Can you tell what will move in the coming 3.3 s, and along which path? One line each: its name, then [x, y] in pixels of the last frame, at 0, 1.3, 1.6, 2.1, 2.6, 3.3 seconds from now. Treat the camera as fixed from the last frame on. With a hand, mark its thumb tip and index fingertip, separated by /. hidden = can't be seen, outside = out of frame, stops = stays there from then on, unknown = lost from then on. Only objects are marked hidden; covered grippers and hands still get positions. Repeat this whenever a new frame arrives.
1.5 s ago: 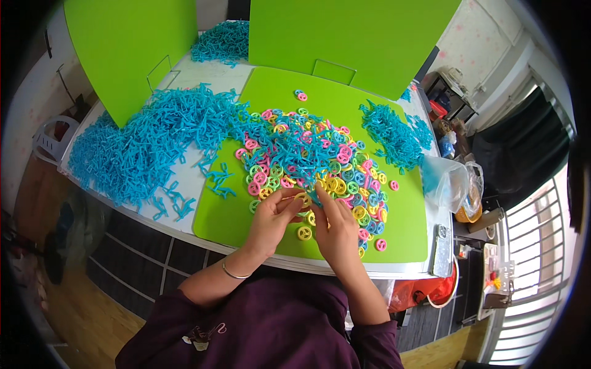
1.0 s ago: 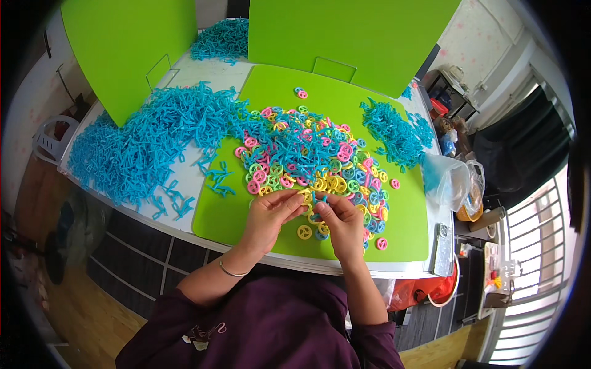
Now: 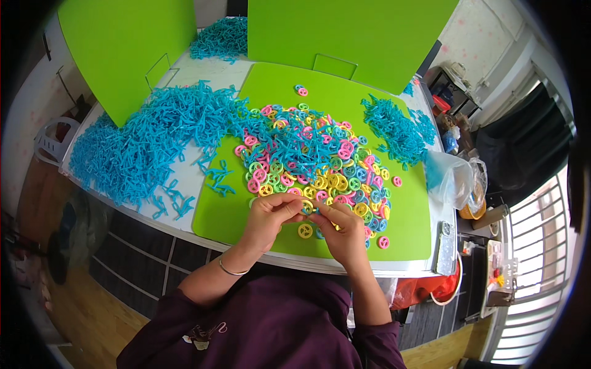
blue plastic toy frame: [314, 210] [334, 230] [333, 238] [322, 235] [320, 234] [327, 237]
yellow plastic wheel: [306, 207] [332, 249] [330, 256] [318, 250] [316, 246] [323, 252]
yellow plastic wheel: [306, 231] [306, 230] [308, 219] [310, 226] [311, 227] [318, 222]
left hand: [297, 202]/[302, 197] [305, 232]/[305, 222] [308, 220]/[306, 215] [308, 218]/[304, 225] [305, 218]/[304, 226] [295, 214]/[301, 197]
right hand: [315, 215]/[317, 199] [339, 221]/[332, 214] [329, 229]/[328, 227] [317, 228]/[322, 228] [321, 222]/[325, 224] [332, 217]/[329, 223]

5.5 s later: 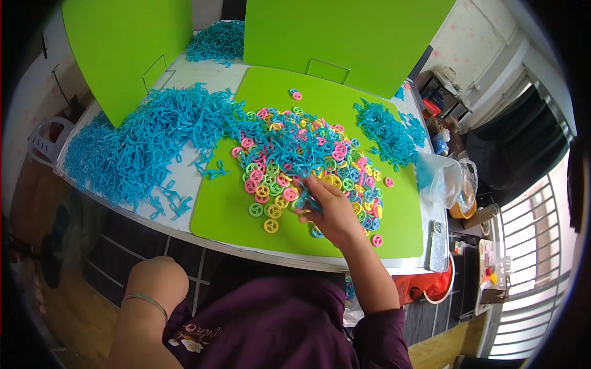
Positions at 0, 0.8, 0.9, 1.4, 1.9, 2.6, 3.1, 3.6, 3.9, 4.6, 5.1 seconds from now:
blue plastic toy frame: [307, 199] [313, 235] [312, 234] [310, 236] [312, 237] [314, 231] [309, 235] [307, 240] [305, 249] [336, 240] [313, 239]
yellow plastic wheel: [271, 225] [286, 226] [288, 227] [293, 227] [302, 231] [302, 226] [298, 225] [294, 225] [296, 238] [324, 251] [305, 247]
right hand: [307, 181]/[294, 184] [313, 238]/[313, 225] [312, 237]/[312, 225] [309, 239]/[311, 229] [309, 238]/[311, 232] [311, 228]/[314, 228] [310, 228]/[312, 229] [316, 228]/[312, 215] [312, 254]/[307, 243] [327, 241]/[329, 234] [307, 243]/[310, 233]

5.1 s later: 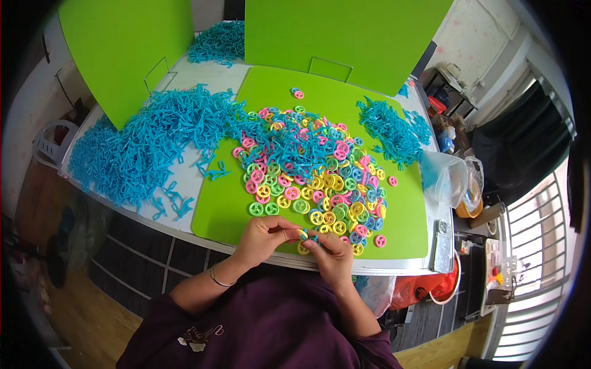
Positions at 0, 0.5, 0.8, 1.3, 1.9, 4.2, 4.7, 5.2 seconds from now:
blue plastic toy frame: [311, 239] [310, 236] [326, 251] hidden hidden hidden hidden hidden
yellow plastic wheel: [302, 235] [303, 232] [313, 244] hidden hidden hidden hidden hidden
green plastic wheel: [256, 209] [256, 209] [256, 209] [262, 210] [278, 203] [291, 214] stops
blue plastic toy frame: hidden hidden hidden hidden [302, 175] [306, 203] [306, 204] [298, 217]
left hand: [296, 233]/[298, 229] [295, 231]/[297, 228] [289, 226]/[287, 208] [263, 216]/[260, 202] [276, 204]/[279, 200] [282, 210]/[292, 221] [280, 202]/[288, 212] [285, 207]/[281, 222]
right hand: [305, 243]/[308, 233] [306, 242]/[309, 229] [318, 252]/[321, 241] [361, 288]/[362, 268] [306, 184]/[316, 177] [299, 207]/[295, 204] [301, 207]/[296, 203] [299, 216]/[297, 210]

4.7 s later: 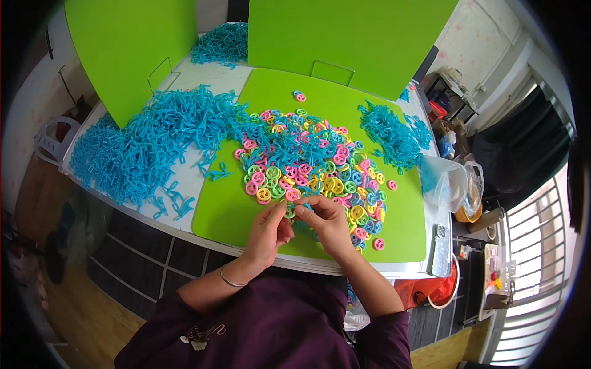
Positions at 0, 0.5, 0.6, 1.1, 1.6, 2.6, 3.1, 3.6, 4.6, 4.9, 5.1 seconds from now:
green plastic wheel: [289, 211] [288, 215] [288, 217] [287, 212] [280, 207] [303, 221] [290, 226] hidden hidden hidden hidden
blue plastic toy frame: [306, 207] [298, 219] [298, 221] [298, 223] [285, 227] [315, 206] [299, 214] [296, 216] hidden hidden hidden
blue plastic toy frame: hidden hidden hidden hidden hidden hidden hidden hidden [305, 227] [309, 229] [328, 231]
left hand: [280, 203]/[288, 214] [285, 209]/[281, 223] [285, 209]/[284, 219] [288, 213]/[282, 218] [272, 198]/[279, 209] [285, 216]/[283, 208] [279, 209]/[284, 200] [279, 211]/[285, 204] [302, 231]/[296, 217] [297, 229]/[295, 222] [304, 231]/[307, 215]
right hand: [301, 210]/[297, 205] [299, 218]/[297, 212] [300, 219]/[298, 213] [303, 215]/[298, 212] [304, 222]/[295, 209] [311, 208]/[307, 200] [293, 219]/[293, 207] [297, 219]/[295, 202] [371, 289]/[378, 269] [307, 237]/[309, 223] [313, 226]/[311, 215]

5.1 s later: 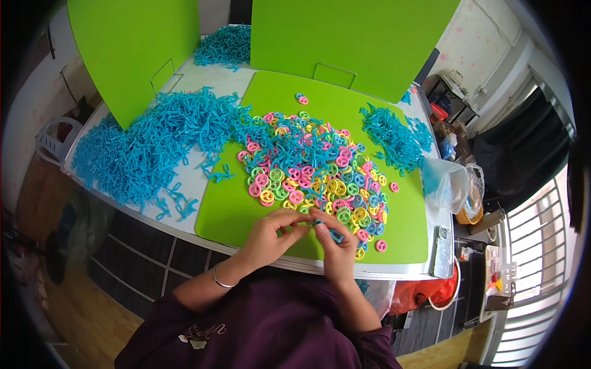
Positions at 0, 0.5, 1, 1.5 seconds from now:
blue plastic toy frame: [331, 232] [342, 226] [330, 225] [327, 229]
green plastic wheel: [305, 209] [308, 213] [310, 230] [308, 232]
left hand: [307, 232]/[310, 217] [307, 217]/[305, 211] [304, 221]/[306, 224] [304, 221]/[306, 224]
right hand: [316, 227]/[314, 217] [329, 228]/[327, 221] [316, 234]/[312, 220] [314, 237]/[312, 227]

